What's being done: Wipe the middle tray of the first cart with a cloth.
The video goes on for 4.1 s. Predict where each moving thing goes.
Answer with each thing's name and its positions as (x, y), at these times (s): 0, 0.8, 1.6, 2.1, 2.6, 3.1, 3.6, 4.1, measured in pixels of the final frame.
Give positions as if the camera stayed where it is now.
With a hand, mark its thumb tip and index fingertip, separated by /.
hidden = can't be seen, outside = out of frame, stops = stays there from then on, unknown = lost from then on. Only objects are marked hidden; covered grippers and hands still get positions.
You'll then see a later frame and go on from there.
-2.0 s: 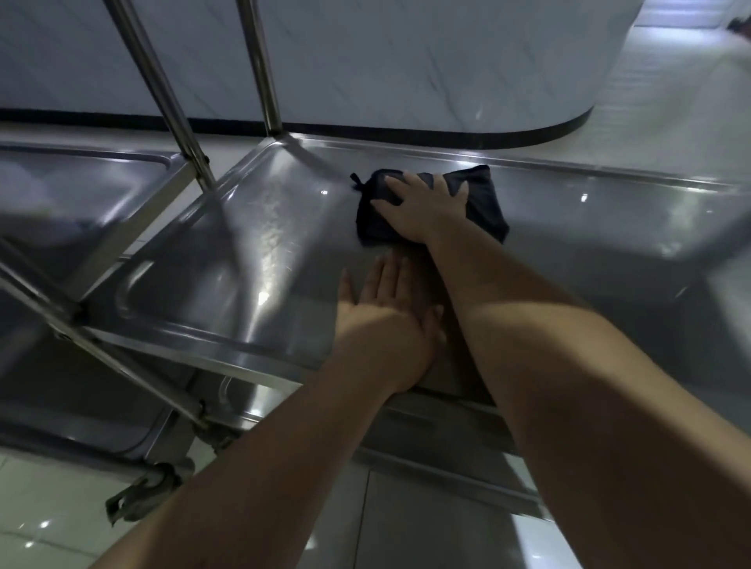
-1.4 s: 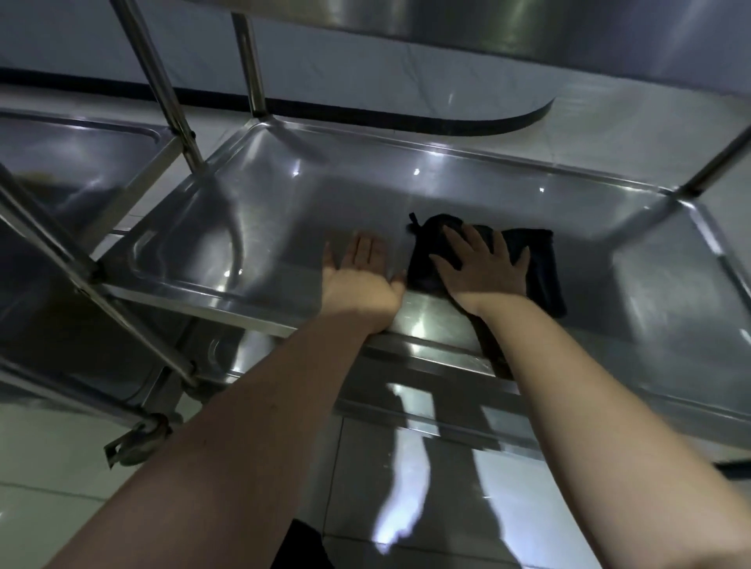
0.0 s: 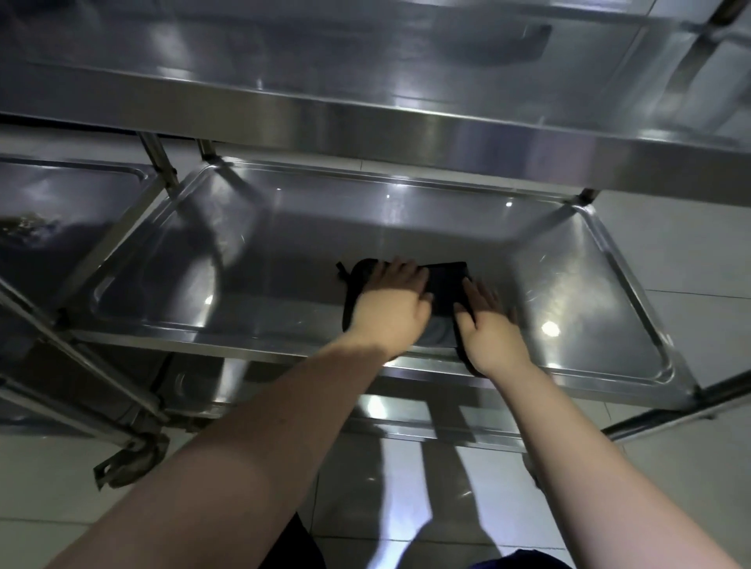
dark folded cloth: (408, 300) (309, 290) (192, 289) (215, 219) (185, 290) (235, 202) (204, 263) (182, 297)
left hand: (425, 294)/(425, 269) (371, 293)/(352, 256) (241, 289)/(228, 250) (259, 220)/(250, 195) (234, 295)/(231, 254) (276, 203)/(265, 180) (253, 271)/(244, 236) (237, 304)/(227, 264)
right hand: (458, 306)/(465, 279) (417, 302)/(420, 269) (280, 249)/(283, 230) (280, 250)/(281, 227) (277, 253)/(279, 231) (277, 255)/(280, 229) (296, 248)/(301, 233) (329, 305)/(331, 275)

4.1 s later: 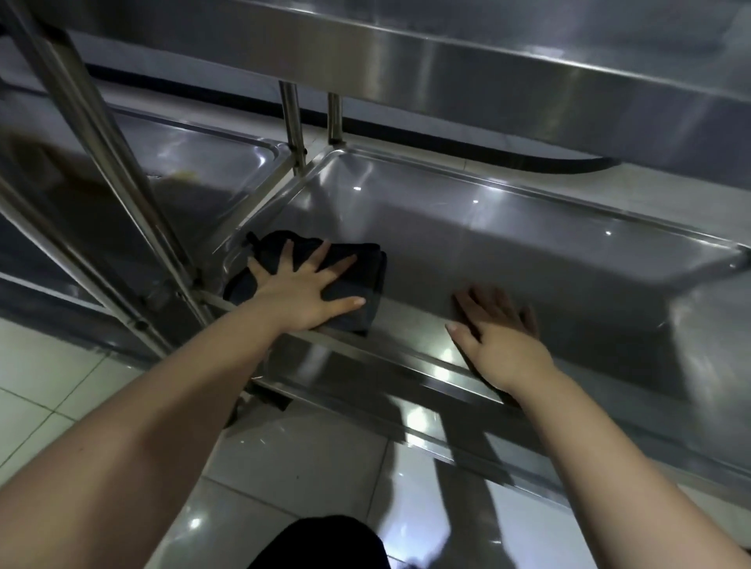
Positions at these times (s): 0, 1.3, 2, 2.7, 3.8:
dark folded cloth: (307, 280) (358, 285) (361, 260) (394, 225) (407, 202)
left hand: (360, 300)/(352, 255) (408, 310)/(395, 259) (411, 280)/(400, 235) (434, 240)/(427, 204) (460, 215)/(443, 185)
right hand: (452, 321)/(455, 288) (462, 329)/(468, 293) (468, 332)/(469, 293) (457, 331)/(467, 287) (449, 325)/(450, 283)

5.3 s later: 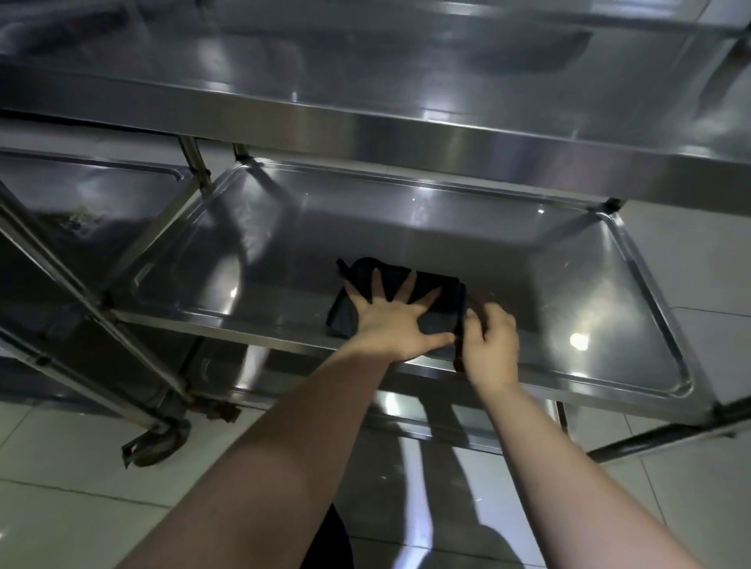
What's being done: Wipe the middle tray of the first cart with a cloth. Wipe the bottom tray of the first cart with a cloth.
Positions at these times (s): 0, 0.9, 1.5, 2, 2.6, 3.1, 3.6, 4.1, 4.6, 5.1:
dark folded cloth: (397, 305) (497, 317) (604, 338) (606, 333) (610, 347) (638, 485) (533, 482) (522, 451) (523, 420) (527, 420)
left hand: (456, 334)/(437, 286) (377, 300)/(378, 273) (567, 346)/(576, 310) (566, 338)/(567, 334) (597, 330)/(592, 299) (614, 449)/(609, 433) (498, 462)/(515, 456) (500, 429)/(510, 427) (490, 453)/(496, 437) (466, 408)/(464, 378)
right hand: (473, 314)/(468, 307) (459, 315)/(464, 284) (563, 332)/(564, 295) (609, 371)/(613, 359) (670, 323)/(667, 319) (661, 491)/(677, 458) (560, 497)/(564, 489) (548, 453)/(547, 451) (545, 465)/(541, 444) (494, 421)/(510, 393)

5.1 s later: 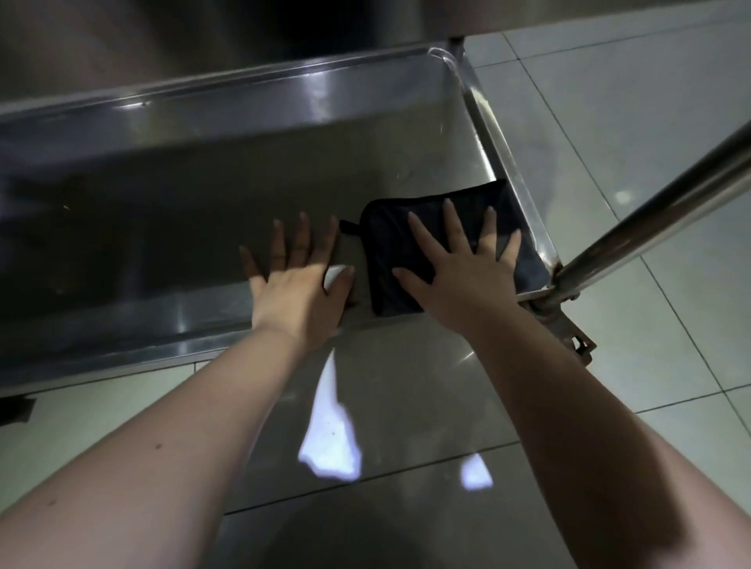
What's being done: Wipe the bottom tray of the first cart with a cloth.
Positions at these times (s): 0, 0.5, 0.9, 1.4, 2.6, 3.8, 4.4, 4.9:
dark folded cloth: (452, 246) (433, 156) (451, 203) (399, 256) (327, 168) (260, 273) (235, 176) (211, 283)
left hand: (346, 267)/(330, 217) (346, 264)/(331, 220) (346, 266)/(332, 222) (322, 252)/(309, 205) (380, 177)/(359, 146) (315, 293)/(299, 242) (290, 188)/(275, 154) (269, 305)/(257, 252)
right hand: (396, 270)/(415, 213) (382, 169)/(399, 129) (401, 220)/(421, 173) (341, 276)/(360, 220) (406, 244)/(410, 207) (346, 252)/(339, 214) (341, 248)/(341, 219) (340, 250)/(340, 221)

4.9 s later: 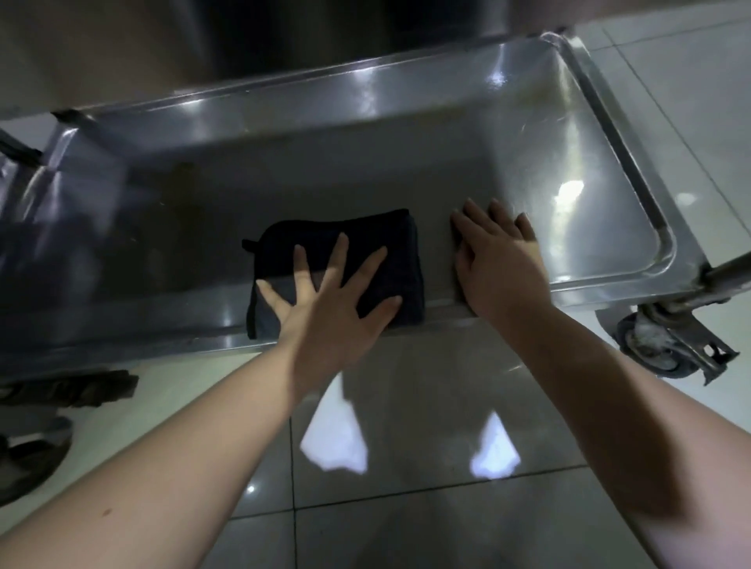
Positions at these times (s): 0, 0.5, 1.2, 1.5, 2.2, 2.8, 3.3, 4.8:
dark folded cloth: (337, 275) (236, 277) (255, 199) (234, 277) (166, 298) (167, 208) (103, 319) (84, 244)
left hand: (396, 299)/(380, 244) (294, 293)/(275, 242) (311, 209)/(291, 170) (291, 296)/(277, 243) (220, 311)/(210, 258) (218, 213)/(207, 176) (152, 338)/(147, 287) (130, 249)/(123, 212)
right hand: (460, 244)/(456, 213) (347, 252)/(351, 211) (343, 266)/(340, 222) (348, 267)/(340, 220) (258, 256)/(256, 216) (247, 271)/(248, 230) (245, 269)/(247, 228) (167, 304)/(168, 258)

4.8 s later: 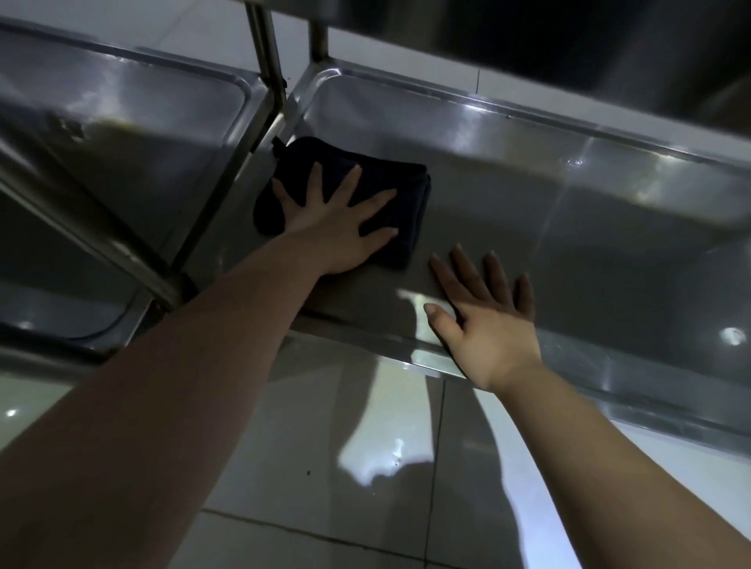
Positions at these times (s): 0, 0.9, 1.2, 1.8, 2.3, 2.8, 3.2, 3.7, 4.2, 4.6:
dark folded cloth: (344, 202) (326, 214) (486, 242) (555, 263) (550, 264) (743, 323) (508, 251) (606, 273) (662, 314) (534, 329)
left hand: (394, 228)/(390, 186) (380, 229)/(369, 188) (549, 273)/(532, 226) (470, 291)/(461, 239) (499, 309)/(458, 237) (507, 333)/(481, 263) (514, 339)/(458, 244) (507, 335)/(462, 252) (517, 347)/(485, 272) (481, 306)/(463, 257)
right hand: (432, 306)/(436, 257) (513, 332)/(528, 290) (607, 337)/(620, 295) (581, 323)/(594, 287) (503, 264)/(517, 227) (691, 309)/(710, 285) (464, 259)/(472, 217) (570, 277)/(586, 241) (623, 316)/(641, 279) (501, 345)/(505, 293)

